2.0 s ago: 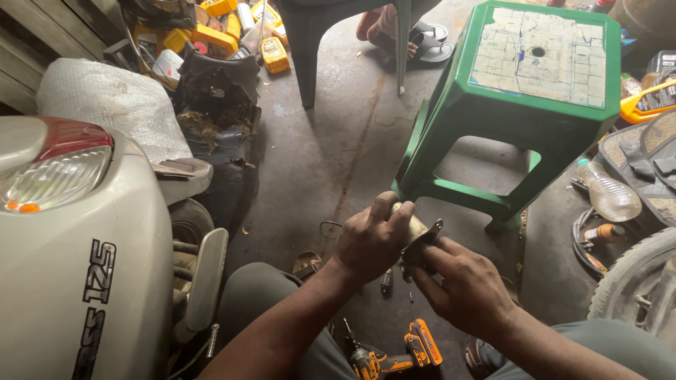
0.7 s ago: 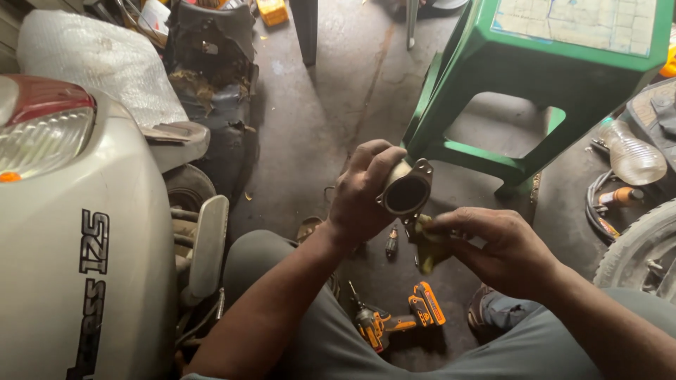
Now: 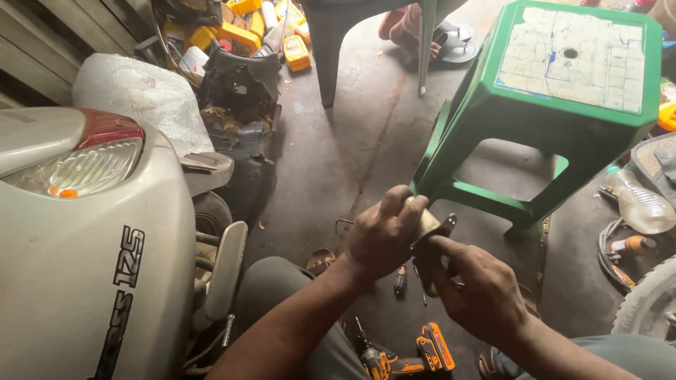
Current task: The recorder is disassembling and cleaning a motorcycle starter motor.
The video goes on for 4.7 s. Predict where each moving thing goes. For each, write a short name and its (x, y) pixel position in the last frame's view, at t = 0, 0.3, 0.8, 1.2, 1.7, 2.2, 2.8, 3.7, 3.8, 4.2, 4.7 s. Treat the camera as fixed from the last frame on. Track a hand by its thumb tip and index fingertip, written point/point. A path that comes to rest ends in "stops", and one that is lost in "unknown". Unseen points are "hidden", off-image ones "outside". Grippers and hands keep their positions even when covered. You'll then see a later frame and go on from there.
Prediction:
cylindrical metal starter motor housing: (430, 227) (429, 231) (427, 228) (424, 232) (428, 232) (434, 241) (428, 232) (425, 237) (427, 241) (427, 250) (424, 256)
dirty yellow rag: (427, 264) (426, 265) (420, 271) (419, 266) (432, 264) (429, 269) (429, 268) (420, 266) (422, 270) (418, 273) (417, 281)
left hand: (420, 222)/(421, 198) (421, 223)/(421, 199) (421, 229)/(425, 205) (422, 235)/(426, 208) (422, 231)/(424, 211) (426, 241)/(434, 218) (424, 233)/(428, 210) (417, 237)/(420, 219) (419, 243)/(423, 223) (419, 257)/(424, 234) (418, 267)/(425, 238)
right hand: (430, 265)/(431, 242) (428, 279)/(422, 252) (418, 313)/(416, 251) (411, 306)/(405, 240) (420, 299)/(412, 241) (412, 292)/(419, 279) (467, 273)/(419, 247) (419, 316)/(417, 257) (422, 319)/(424, 263) (419, 320)/(417, 271) (425, 329)/(431, 280)

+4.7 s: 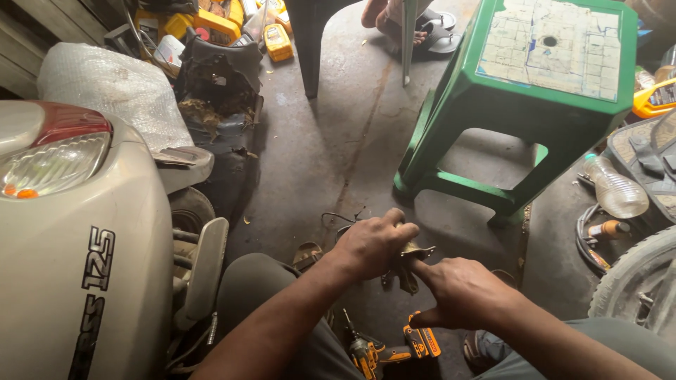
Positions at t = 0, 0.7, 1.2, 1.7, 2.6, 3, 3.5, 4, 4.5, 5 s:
cylindrical metal starter motor housing: (413, 250) (418, 240) (421, 253) (413, 234) (422, 252) (417, 240) (420, 248) (418, 248) (416, 237) (419, 231)
dirty yellow rag: (407, 275) (415, 270) (418, 274) (415, 275) (419, 274) (419, 267) (414, 268) (420, 273) (414, 263) (414, 254)
left hand: (407, 262)/(414, 233) (410, 245)/(414, 222) (413, 256)/(421, 230) (404, 232)/(410, 211) (413, 257)/(422, 231) (410, 249)/(415, 223) (408, 260)/(416, 231) (404, 262)/(415, 232) (407, 244)/(413, 219) (410, 229)/(414, 210)
right hand: (415, 324)/(420, 274) (411, 320)/(404, 260) (406, 312)/(400, 278) (416, 322)/(404, 247) (404, 306)/(401, 279) (417, 305)/(401, 249) (402, 307)/(402, 273) (414, 318)/(415, 272) (390, 291)/(393, 265) (409, 277)/(394, 248)

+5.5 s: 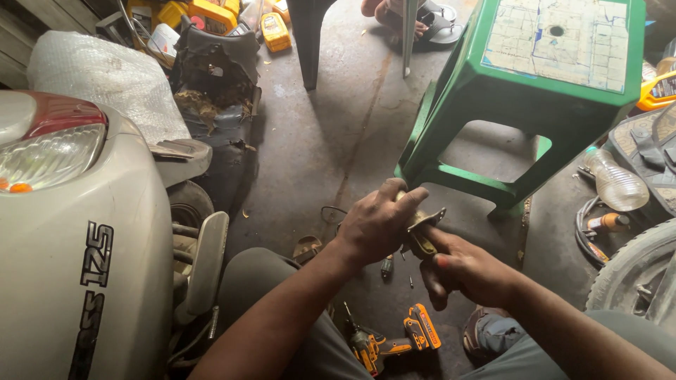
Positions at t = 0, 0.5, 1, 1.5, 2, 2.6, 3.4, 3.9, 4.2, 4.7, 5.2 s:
cylindrical metal starter motor housing: (419, 217) (426, 231) (416, 220) (414, 212) (415, 211) (410, 209) (409, 207) (420, 224) (417, 223) (422, 224) (374, 190)
dirty yellow rag: (421, 244) (424, 255) (423, 250) (428, 245) (431, 240) (418, 245) (416, 249) (420, 253) (422, 259) (419, 250) (444, 214)
left hand: (414, 221)/(421, 189) (419, 232)/(431, 203) (413, 218)/(419, 194) (410, 214)/(415, 188) (409, 207)/(413, 184) (406, 211)/(405, 184) (410, 208)/(407, 184) (412, 230)/(416, 199) (413, 233)/(415, 199) (415, 236)/(421, 208) (387, 197)/(376, 162)
right hand: (439, 256)/(403, 233) (434, 259)/(413, 267) (439, 270)/(401, 234) (440, 270)/(410, 232) (475, 246)/(410, 228) (410, 278)/(409, 227) (407, 272)/(400, 218) (408, 288)/(409, 250) (411, 292)/(405, 244) (414, 273)/(415, 259) (448, 233)/(438, 217)

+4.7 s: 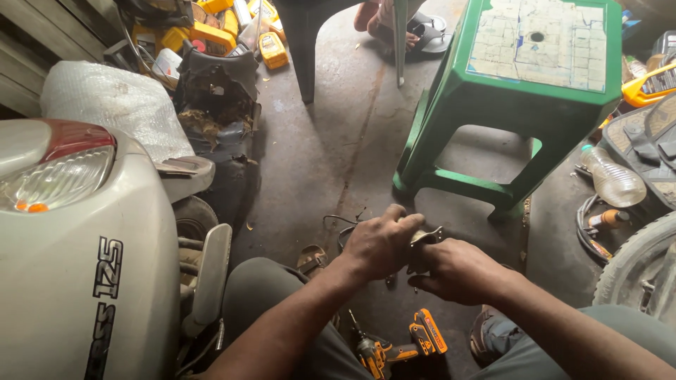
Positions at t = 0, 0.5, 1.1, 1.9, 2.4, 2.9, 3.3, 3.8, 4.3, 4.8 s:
cylindrical metal starter motor housing: (420, 235) (370, 204) (376, 221) (386, 221) (388, 224) (389, 230) (400, 225) (403, 237) (406, 244) (408, 256)
dirty yellow rag: (418, 261) (440, 224) (441, 246) (452, 249) (432, 234) (418, 227) (401, 238) hidden hidden hidden
left hand: (415, 248)/(419, 219) (383, 210)/(370, 177) (392, 228)/(378, 181) (399, 235)/(386, 189) (400, 235)/(389, 195) (400, 239)/(390, 202) (406, 245)/(402, 211) (400, 247)/(402, 213) (405, 260)/(408, 222) (405, 270)/(414, 232)
right hand: (415, 284)/(415, 270) (445, 243)/(435, 228) (434, 251)/(425, 237) (439, 259)/(443, 245) (461, 246)/(445, 232) (449, 244)/(442, 227) (406, 252)/(408, 238) (416, 295)/(404, 248) (408, 292)/(418, 257) (405, 304)/(408, 270)

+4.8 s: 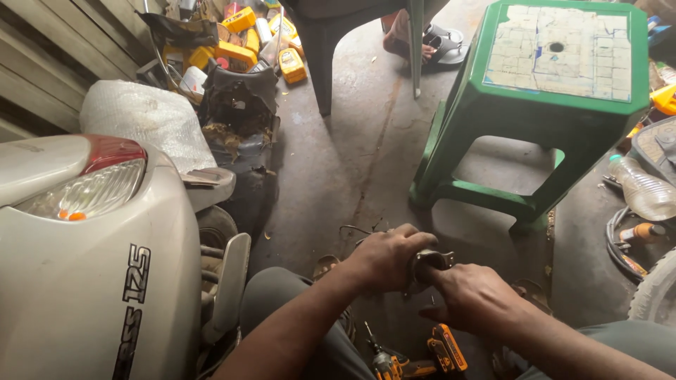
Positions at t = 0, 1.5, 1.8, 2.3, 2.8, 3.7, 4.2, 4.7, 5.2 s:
cylindrical metal starter motor housing: (428, 264) (436, 267) (438, 260) (439, 245) (435, 241) (437, 244) (438, 239) (436, 260) (430, 256)
left hand: (425, 278)/(434, 240) (433, 280)/(441, 247) (431, 267)/(439, 238) (436, 253)/(436, 223) (436, 248)/(431, 220) (435, 245)/(433, 220) (436, 245)/(432, 216) (434, 266)/(436, 240) (427, 267)/(433, 236)
right hand: (425, 313)/(428, 278) (423, 322)/(424, 288) (422, 312)/(436, 285) (409, 305)/(427, 263) (414, 303)/(435, 268) (409, 301)/(426, 255) (406, 297)/(426, 256) (414, 308)/(426, 278) (419, 310)/(426, 272)

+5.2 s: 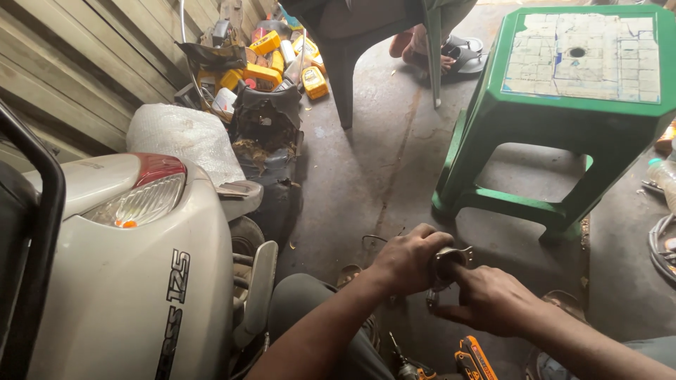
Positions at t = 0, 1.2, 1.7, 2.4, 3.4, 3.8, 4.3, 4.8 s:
cylindrical metal starter motor housing: (449, 261) (442, 269) (448, 265) (450, 252) (456, 255) (456, 265) (460, 254) (462, 242)
left hand: (446, 272)/(452, 241) (435, 282)/(452, 250) (439, 277)/(449, 246) (449, 259)/(446, 233) (449, 259)/(452, 234) (452, 275)/(455, 248) (450, 251)/(452, 237) (444, 242)/(453, 214)
right hand: (439, 314)/(446, 277) (451, 314)/(444, 283) (444, 303)/(449, 274) (436, 305)/(453, 263) (423, 300)/(435, 272) (449, 312)/(454, 282) (430, 301)/(444, 282) (454, 281)/(462, 248)

